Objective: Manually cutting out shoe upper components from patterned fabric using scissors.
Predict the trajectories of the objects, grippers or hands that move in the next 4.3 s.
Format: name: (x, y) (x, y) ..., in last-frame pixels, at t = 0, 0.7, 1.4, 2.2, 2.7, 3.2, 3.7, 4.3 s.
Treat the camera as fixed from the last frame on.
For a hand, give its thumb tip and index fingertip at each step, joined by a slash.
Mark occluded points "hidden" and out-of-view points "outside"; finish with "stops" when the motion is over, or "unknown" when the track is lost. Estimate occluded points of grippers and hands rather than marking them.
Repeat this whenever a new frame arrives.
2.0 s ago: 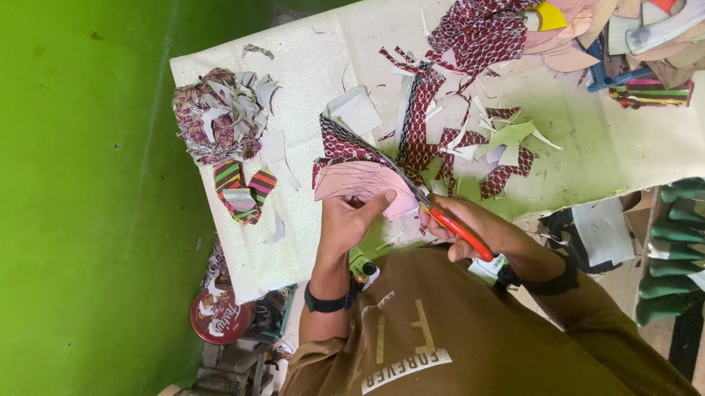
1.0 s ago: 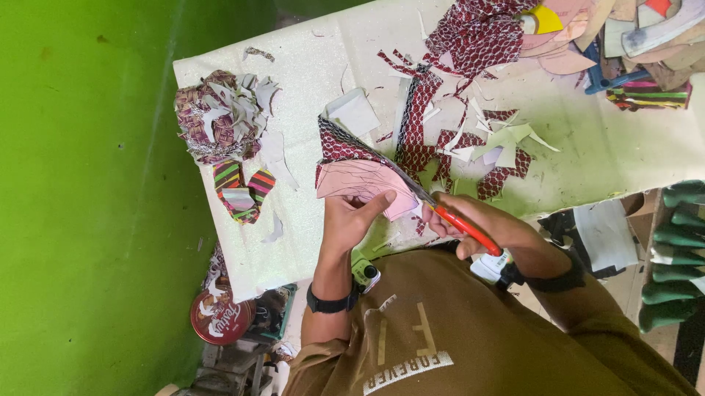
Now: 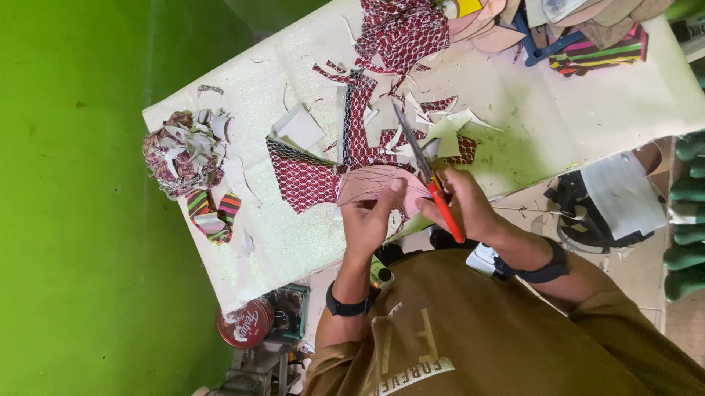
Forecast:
red and yellow handled scissors: (431, 183) (511, 216) (503, 209) (481, 203) stops
pink curved paper template: (383, 187) (388, 202) (414, 199) (419, 190) (418, 192) (416, 196) stops
left hand: (397, 184)/(396, 179) (389, 195)/(384, 191) (421, 191)/(417, 187) (427, 182)/(422, 179) (426, 182)/(421, 179) (423, 186)/(419, 182) (426, 186)/(424, 183) (431, 193)/(427, 192)
right hand: (416, 205)/(425, 189) (521, 253)/(487, 219) (518, 241)/(480, 215) (482, 231)/(481, 210) (483, 225)/(481, 212) (478, 226)/(483, 220) (498, 232)/(477, 212) (495, 243)/(486, 211)

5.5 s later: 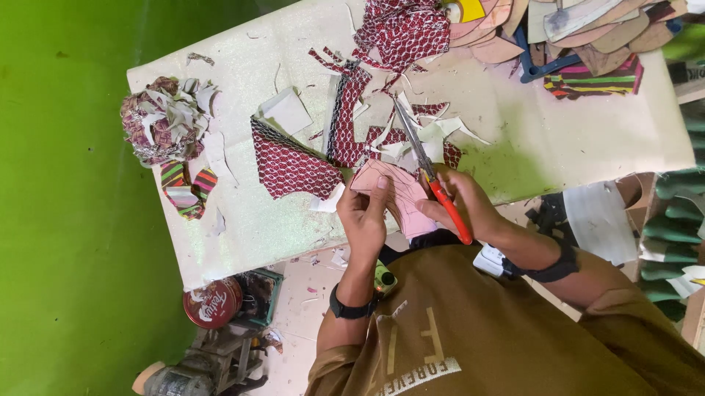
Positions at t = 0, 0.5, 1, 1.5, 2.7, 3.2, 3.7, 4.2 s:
red and yellow handled scissors: (432, 179) (454, 205) (442, 206) (440, 204) (433, 199) stops
pink curved paper template: (397, 195) (389, 190) (388, 190) (385, 187) (383, 186) (381, 185) stops
left hand: (383, 180)/(382, 173) (371, 177)/(369, 168) (372, 176)/(370, 165) (370, 172)/(368, 163) (378, 172)/(367, 162) stops
right hand: (418, 206)/(427, 199) (449, 232)/(435, 215) (442, 232)/(435, 217) (438, 233)/(448, 220) (441, 239)/(436, 219) (456, 239)/(434, 223) (458, 247)/(449, 218) (448, 249)/(436, 213)

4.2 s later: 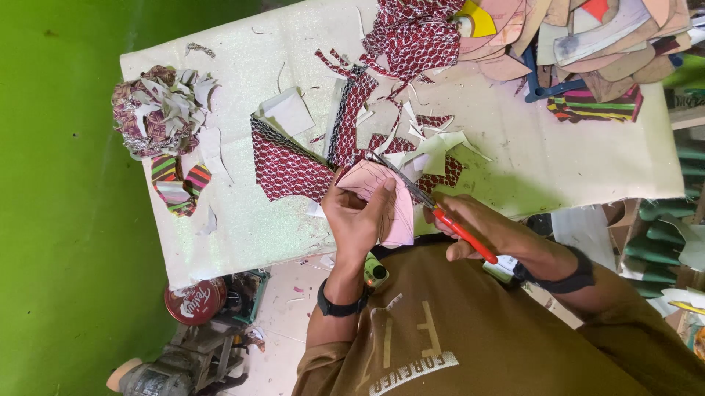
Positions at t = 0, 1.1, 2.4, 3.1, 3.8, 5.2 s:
red and yellow handled scissors: (436, 210) (443, 198) (462, 183) (446, 184) (442, 192) (409, 180)
pink curved paper template: (383, 196) (389, 199) (394, 186) (397, 176) (402, 179) (357, 189)
left hand: (388, 182)/(376, 170) (397, 189)/(388, 180) (380, 171)/(366, 147) (386, 164)/(370, 134) (388, 169)/(378, 143) (345, 190)/(352, 183)
right hand: (452, 260)/(438, 222) (441, 240)/(433, 216) (450, 205)/(449, 187) (434, 205)/(444, 191) (431, 211)/(444, 198) (391, 212)/(407, 205)

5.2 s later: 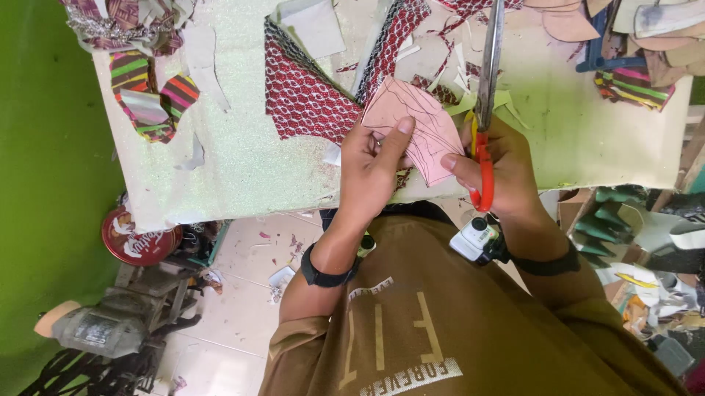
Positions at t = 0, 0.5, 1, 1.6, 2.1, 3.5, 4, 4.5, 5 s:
red and yellow handled scissors: (481, 126) (431, 131) (424, 121) (414, 134) (437, 135) (419, 174) (422, 177) (477, 206) (517, 193)
pink curved paper template: (414, 126) (365, 132) (319, 129) (330, 123) (342, 130) (354, 197) (363, 217) (408, 205) (458, 197)
left hand: (406, 123)/(409, 118) (350, 130)/(353, 95) (299, 120)/(298, 82) (308, 120)/(296, 79) (320, 138)/(315, 107) (342, 181)/(364, 138) (400, 204)/(404, 195) (438, 182)/(444, 171) (490, 170)/(492, 163)
right hand: (447, 162)/(470, 156) (407, 166)/(414, 145) (405, 146)/(403, 135) (376, 163)/(397, 146) (395, 156)/(416, 147) (397, 197)/(416, 184) (406, 203)/(424, 189) (466, 247)/(457, 203) (515, 240)/(497, 198)

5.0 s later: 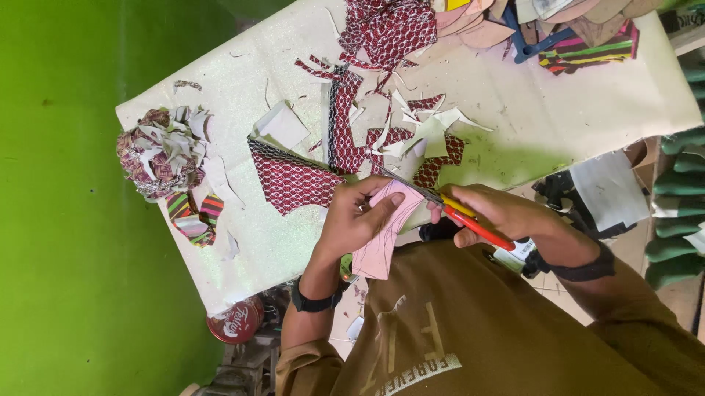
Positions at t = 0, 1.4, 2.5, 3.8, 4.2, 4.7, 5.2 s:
red and yellow handled scissors: (444, 204) (467, 199) (463, 205) (458, 207) (436, 162) (415, 166) (414, 168)
pink curved paper template: (383, 229) (417, 233) (412, 243) (416, 249) (404, 237) (356, 234) (343, 228)
curved red patterned fabric piece: hidden hidden hidden hidden hidden (325, 216) (318, 203)
left hand: (400, 198)/(402, 190) (433, 198)/(434, 192) (429, 208)/(432, 205) (436, 213)/(436, 211) (406, 204)/(409, 200) (345, 211)/(336, 212) (342, 210)/(321, 199)
right hand: (451, 246)/(434, 211) (494, 242)/(469, 214) (511, 258)/(474, 227) (498, 262)/(465, 222) (446, 184)/(449, 166) (414, 181)/(416, 161) (414, 178)/(415, 164)

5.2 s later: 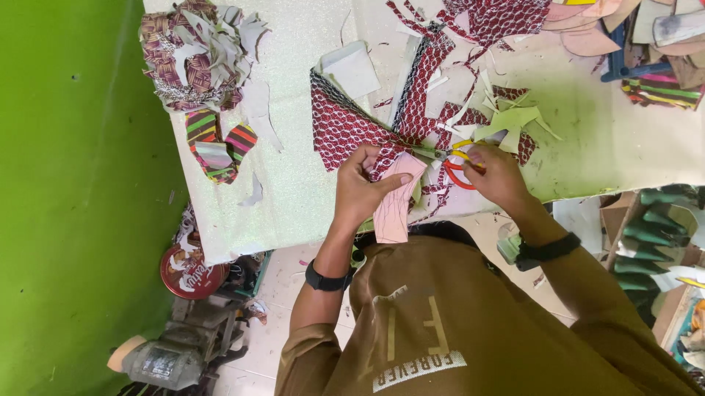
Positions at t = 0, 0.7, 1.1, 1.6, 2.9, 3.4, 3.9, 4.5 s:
pink curved paper template: (395, 197) (409, 166) (390, 171) hidden (472, 140) stops
curved red patterned fabric piece: (382, 162) (424, 138) (479, 137) (432, 160) (618, 107) (611, 63) outside outside
left hand: (408, 177)/(386, 159) (393, 184)/(389, 172) (370, 179)/(372, 174) (397, 159)/(392, 174) (568, 112)/(566, 104) (568, 70)/(564, 66) outside outside
right hand: (465, 166)/(470, 152) (455, 138)/(454, 129) (532, 140)/(529, 134) (472, 162)/(467, 154) (673, 103)/(662, 97) (654, 63)/(647, 60) outside outside

